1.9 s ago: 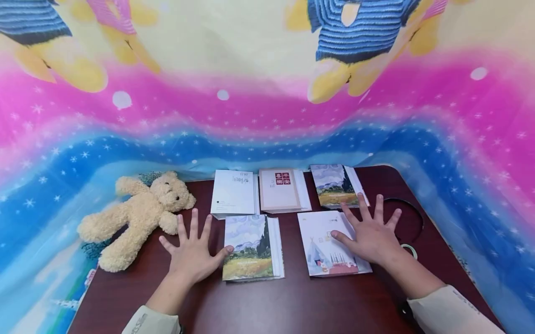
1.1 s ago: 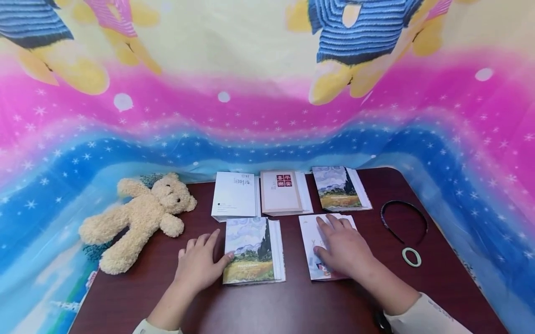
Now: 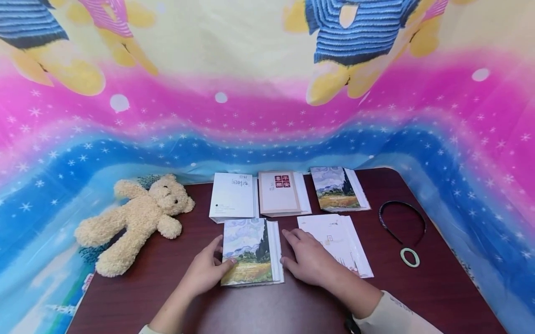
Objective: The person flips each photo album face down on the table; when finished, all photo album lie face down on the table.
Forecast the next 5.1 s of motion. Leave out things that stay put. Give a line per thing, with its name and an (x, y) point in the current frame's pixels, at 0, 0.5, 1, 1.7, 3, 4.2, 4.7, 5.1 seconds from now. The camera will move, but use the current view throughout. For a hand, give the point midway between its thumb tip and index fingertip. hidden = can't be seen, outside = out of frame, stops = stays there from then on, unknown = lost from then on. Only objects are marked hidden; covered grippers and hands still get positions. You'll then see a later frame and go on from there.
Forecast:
landscape painting photo album with green spine: (251, 251) (251, 251) (251, 251) (251, 250) (249, 247) (255, 243) (262, 242) (268, 240)
left hand: (231, 248) (233, 251) (232, 253) (233, 252) (237, 244) (249, 241) (255, 240) (262, 241)
right hand: (285, 245) (276, 250) (274, 251) (271, 254) (262, 253) (259, 239) (266, 229) (272, 225)

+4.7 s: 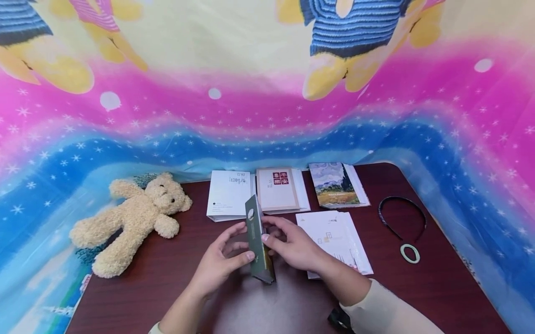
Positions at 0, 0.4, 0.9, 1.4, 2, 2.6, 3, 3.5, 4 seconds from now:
landscape painting photo album with green spine: (259, 241) (265, 239) (272, 239) (277, 239) (281, 240) (277, 242) (274, 243) (267, 246) (262, 249)
left hand: (252, 240) (259, 240) (267, 241) (272, 242) (274, 247) (268, 250) (263, 252) (253, 258) (246, 260)
right hand: (263, 228) (270, 223) (277, 220) (283, 223) (291, 224) (294, 226) (292, 227) (288, 232) (284, 238)

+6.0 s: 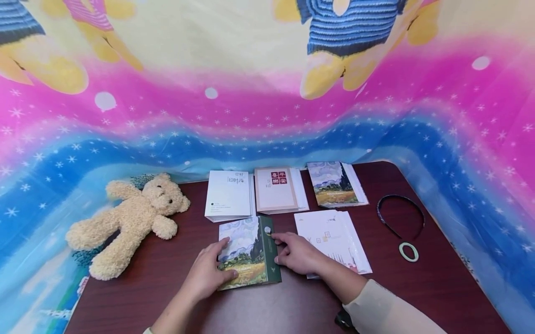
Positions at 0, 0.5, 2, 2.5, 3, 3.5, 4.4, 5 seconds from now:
left hand: (235, 256) (245, 248) (291, 247) (299, 247) (304, 248) (306, 249) (309, 247) (309, 243)
right hand: (276, 248) (280, 247) (319, 240) (329, 237) (340, 234) (350, 233) stops

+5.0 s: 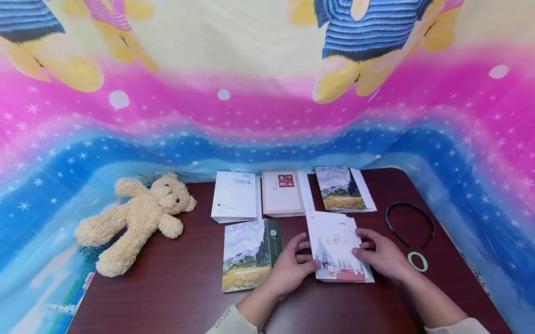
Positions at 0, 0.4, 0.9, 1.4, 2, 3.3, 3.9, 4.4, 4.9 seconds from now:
white illustrated photo album with pale blue spine: (339, 247) (338, 246) (337, 244) (334, 242) (330, 240) stops
left hand: (316, 248) (320, 249) (324, 251) (326, 250) (325, 248) (332, 244) (335, 244) (338, 243) (339, 245)
right hand: (357, 242) (356, 242) (352, 240) (347, 241) (343, 240) (336, 227) (332, 212) (330, 206) (331, 211)

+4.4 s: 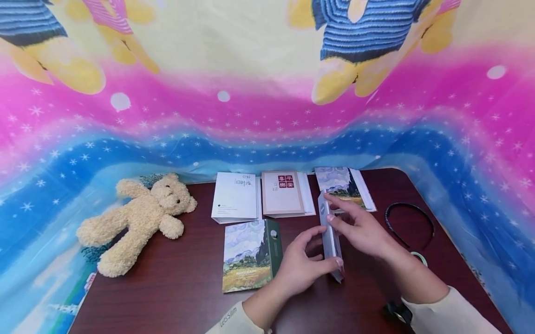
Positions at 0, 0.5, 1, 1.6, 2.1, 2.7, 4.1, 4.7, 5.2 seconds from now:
white illustrated photo album with pale blue spine: (330, 238) (332, 237) (336, 236) (340, 235) (343, 236) (347, 239) (348, 246) (346, 248) (343, 249)
left hand: (337, 243) (338, 245) (339, 247) (341, 254) (341, 262) (340, 271) (332, 273) (330, 273) (328, 272)
right hand: (329, 206) (330, 211) (337, 213) (344, 212) (351, 213) (362, 217) (370, 226) (367, 230) (366, 235)

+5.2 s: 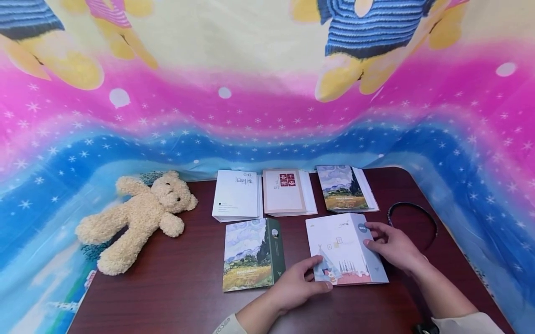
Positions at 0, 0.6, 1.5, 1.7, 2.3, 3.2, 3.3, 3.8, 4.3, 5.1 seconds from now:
left hand: (330, 273) (328, 273) (323, 266) (320, 263) (313, 257) (283, 241) (279, 239) (264, 232) (248, 223) (224, 213)
right hand: (368, 235) (365, 239) (359, 235) (354, 232) (338, 229) (299, 228) (295, 227) (281, 223) (270, 214) (254, 207)

